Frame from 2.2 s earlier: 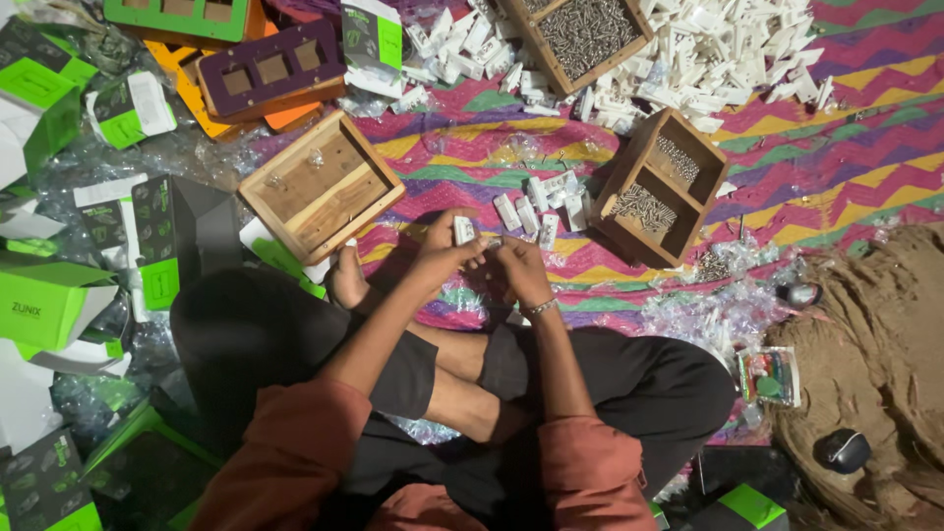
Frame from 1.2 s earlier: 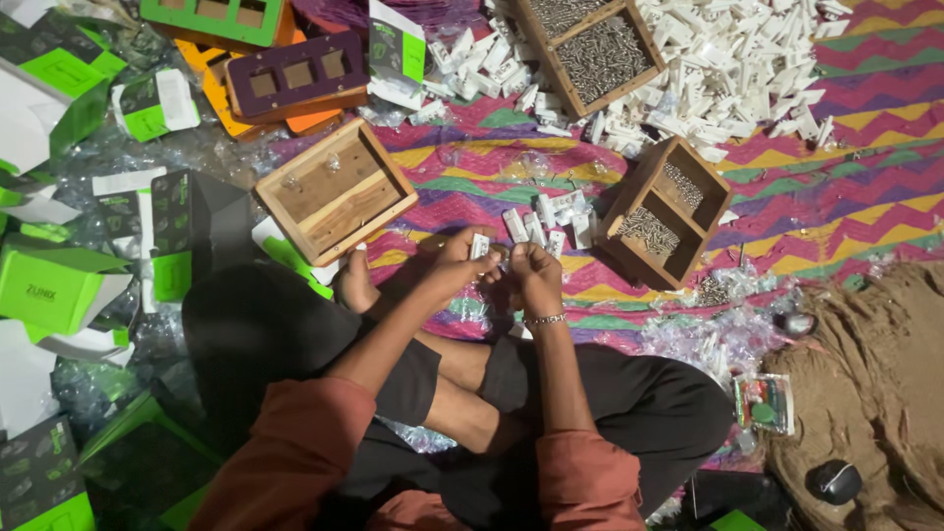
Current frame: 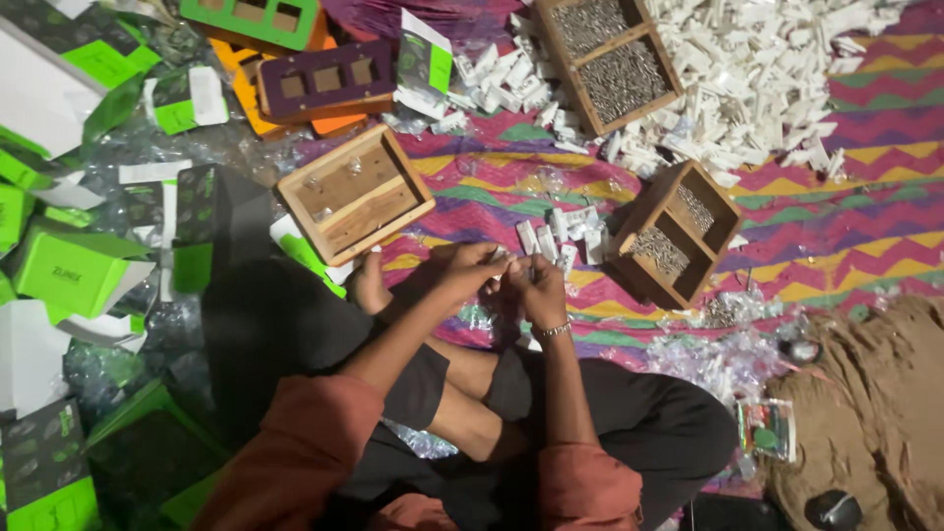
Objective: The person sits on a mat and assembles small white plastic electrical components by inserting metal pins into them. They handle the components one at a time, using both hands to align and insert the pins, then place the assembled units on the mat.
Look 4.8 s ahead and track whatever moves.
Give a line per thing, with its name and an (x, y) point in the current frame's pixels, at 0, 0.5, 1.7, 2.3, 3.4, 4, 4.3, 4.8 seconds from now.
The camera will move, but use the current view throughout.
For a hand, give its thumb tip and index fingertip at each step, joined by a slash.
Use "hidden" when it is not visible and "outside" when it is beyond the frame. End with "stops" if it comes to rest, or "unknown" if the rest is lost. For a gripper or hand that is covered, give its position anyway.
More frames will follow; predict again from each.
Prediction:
white plastic electrical component: (547, 243) (547, 243) (547, 243) (535, 240) (473, 264) (479, 263) (471, 256) (474, 268)
left hand: (514, 259)/(513, 264) (489, 242)/(501, 235) (494, 256)/(474, 266) (493, 255)/(487, 247) (472, 232)/(481, 251) (473, 238)/(481, 261) (471, 239)/(472, 263) (472, 232)/(484, 249)
right hand: (513, 262)/(512, 268) (526, 262)/(526, 266) (659, 240)/(657, 223) (522, 257)/(542, 242) (490, 280)/(488, 265) (492, 280)/(492, 264) (480, 308)/(470, 290) (476, 275)/(481, 278)

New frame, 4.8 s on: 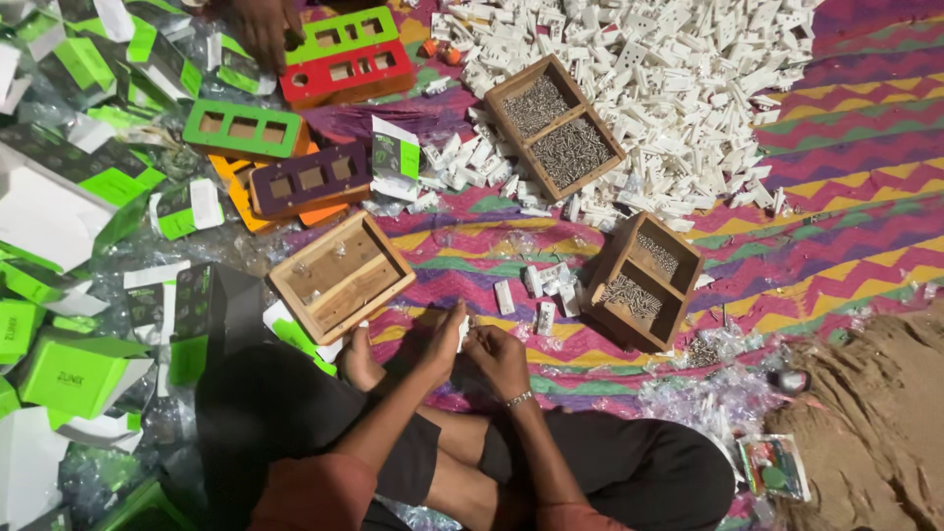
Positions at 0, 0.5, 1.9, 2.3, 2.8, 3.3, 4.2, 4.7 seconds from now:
white plastic electrical component: (463, 332) (469, 331) (476, 335) (483, 330) (484, 331) (484, 320) stops
left hand: (460, 297)/(473, 313) (465, 299)/(478, 317) (477, 317)/(478, 323) (490, 326)/(485, 315) (490, 323)/(483, 303) (487, 326)/(474, 323) (496, 325)/(502, 323) (493, 326)/(505, 322)
right hand: (467, 339)/(474, 342) (472, 340)/(478, 340) (480, 346)/(482, 339) (495, 333)/(496, 334) (495, 330)/(496, 318) (488, 335)/(497, 333) (508, 319)/(503, 331) (508, 316)/(506, 329)

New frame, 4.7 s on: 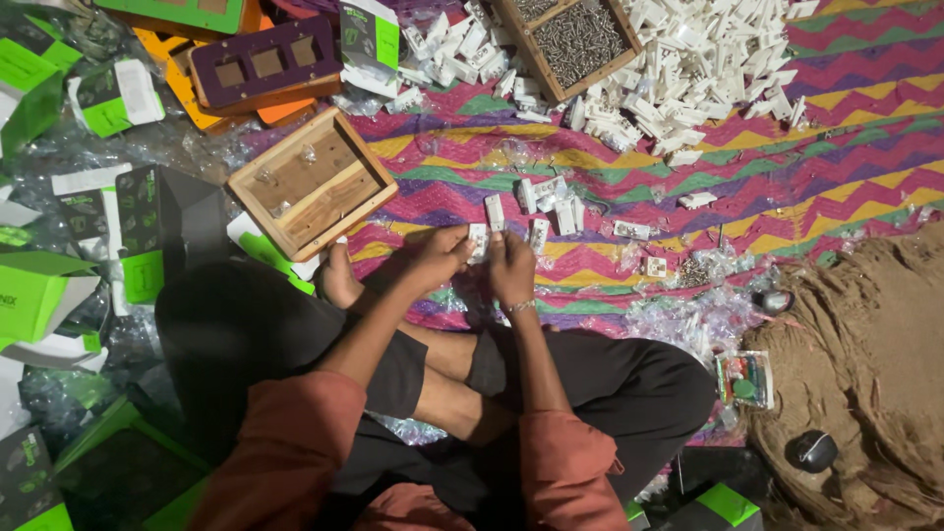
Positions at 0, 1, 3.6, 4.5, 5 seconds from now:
white plastic electrical component: (476, 242) (461, 233) (455, 238) (473, 247) (490, 252)
left hand: (480, 243)/(492, 240) (456, 217)/(461, 205) (467, 238)/(454, 220) (480, 236)/(478, 237) (495, 250)/(499, 248)
right hand: (496, 234)/(493, 247) (478, 242)/(482, 258) unknown

